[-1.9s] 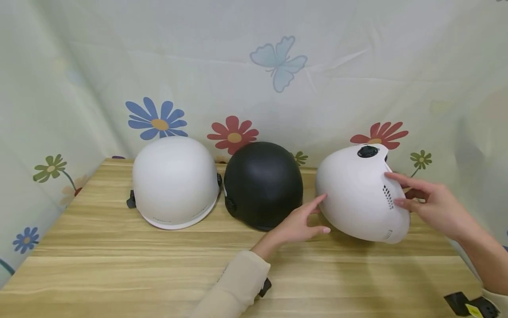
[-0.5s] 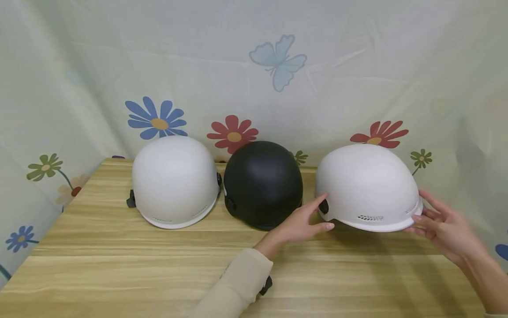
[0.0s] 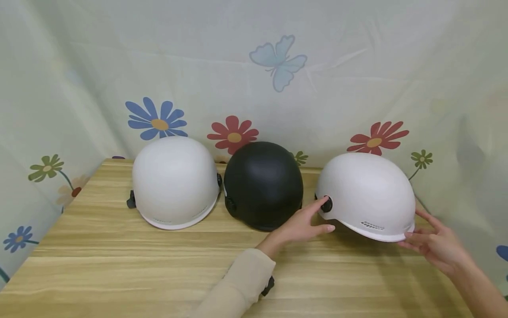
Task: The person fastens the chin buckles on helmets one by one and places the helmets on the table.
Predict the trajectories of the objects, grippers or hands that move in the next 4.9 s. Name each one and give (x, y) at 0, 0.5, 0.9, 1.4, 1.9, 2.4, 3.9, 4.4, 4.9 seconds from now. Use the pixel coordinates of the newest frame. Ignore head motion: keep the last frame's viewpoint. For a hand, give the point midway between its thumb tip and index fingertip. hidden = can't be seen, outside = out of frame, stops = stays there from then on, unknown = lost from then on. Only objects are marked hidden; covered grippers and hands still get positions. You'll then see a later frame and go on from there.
white helmet: (366, 195) (361, 200) (356, 196) (352, 192) stops
left hand: (324, 210) (323, 212) (322, 212) (321, 211) (318, 212) (312, 216) (226, 198) stops
right hand: (401, 217) (386, 223) (382, 221) (375, 216) (376, 218) (363, 218) (340, 222) (322, 225) (301, 213)

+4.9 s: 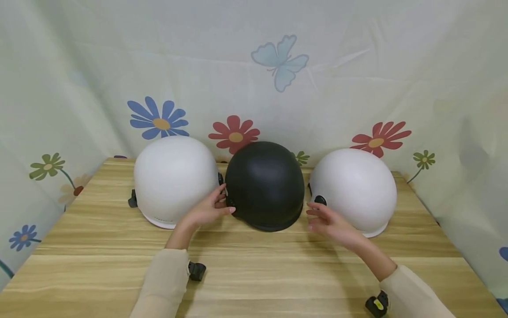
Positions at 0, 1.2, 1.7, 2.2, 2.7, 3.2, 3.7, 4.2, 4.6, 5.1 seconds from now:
black helmet: (265, 185) (265, 187) (267, 186) (268, 184) (269, 182) (270, 178) (270, 175) (271, 170) stops
left hand: (225, 194) (225, 197) (226, 196) (226, 195) (231, 190) (235, 187) (239, 180) (250, 171) (254, 165) (258, 159)
right hand: (302, 213) (295, 203) unknown

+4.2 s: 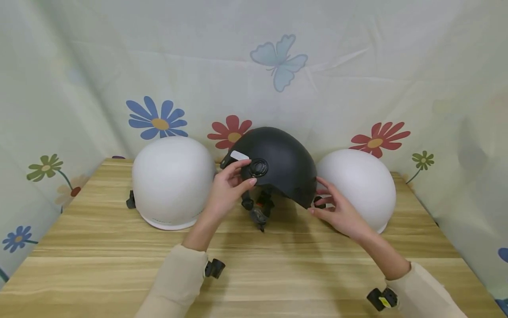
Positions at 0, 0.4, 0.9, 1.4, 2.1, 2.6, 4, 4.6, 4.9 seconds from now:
black helmet: (270, 170) (271, 166) (272, 166) (272, 170) (266, 180) (268, 178) (281, 168) (282, 175) (281, 178)
left hand: (249, 171) (253, 164) (256, 158) (259, 152) (262, 171) (256, 177) (245, 174) (236, 178) (234, 182)
right hand: (306, 192) (301, 187) (300, 183) (300, 180) (303, 184) (303, 186) (307, 197) (317, 188) (318, 180)

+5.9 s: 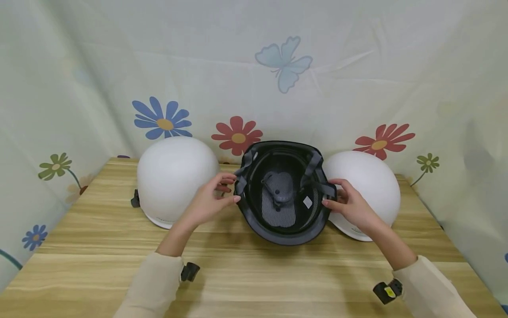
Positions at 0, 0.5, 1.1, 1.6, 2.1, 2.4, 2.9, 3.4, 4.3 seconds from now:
left hand: (234, 186) (225, 179) (223, 183) (223, 185) (217, 182) (216, 173) (227, 170) (236, 171) (243, 174)

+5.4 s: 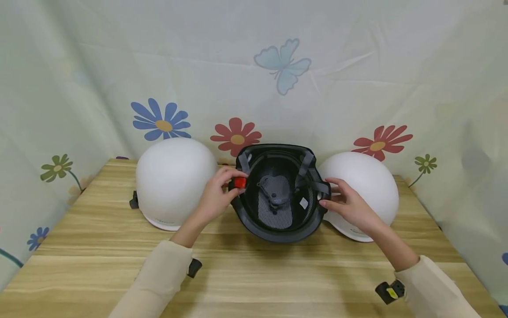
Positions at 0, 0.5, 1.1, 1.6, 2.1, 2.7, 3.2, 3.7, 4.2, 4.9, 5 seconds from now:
left hand: (241, 182) (239, 182) (240, 182) (245, 185) (247, 188) (250, 190) (250, 191) (245, 191) (241, 188) stops
right hand: (316, 189) (320, 175) (293, 194) (282, 203) (279, 203) (279, 204) (279, 208) (279, 211) (285, 206) (293, 202) (293, 203)

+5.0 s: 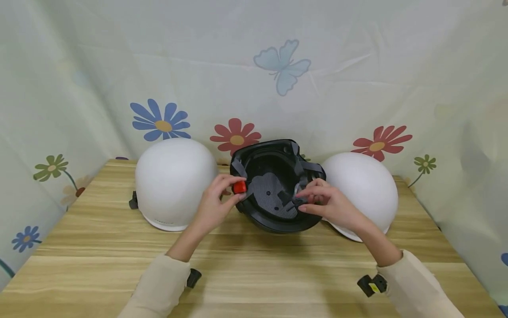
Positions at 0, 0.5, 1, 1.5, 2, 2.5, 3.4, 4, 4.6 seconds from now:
left hand: (241, 187) (242, 187) (244, 186) (250, 185) (254, 187) (261, 191) (265, 193) stops
right hand: (293, 203) (295, 206) (296, 203) (293, 201) (294, 198) (289, 195) (284, 199) stops

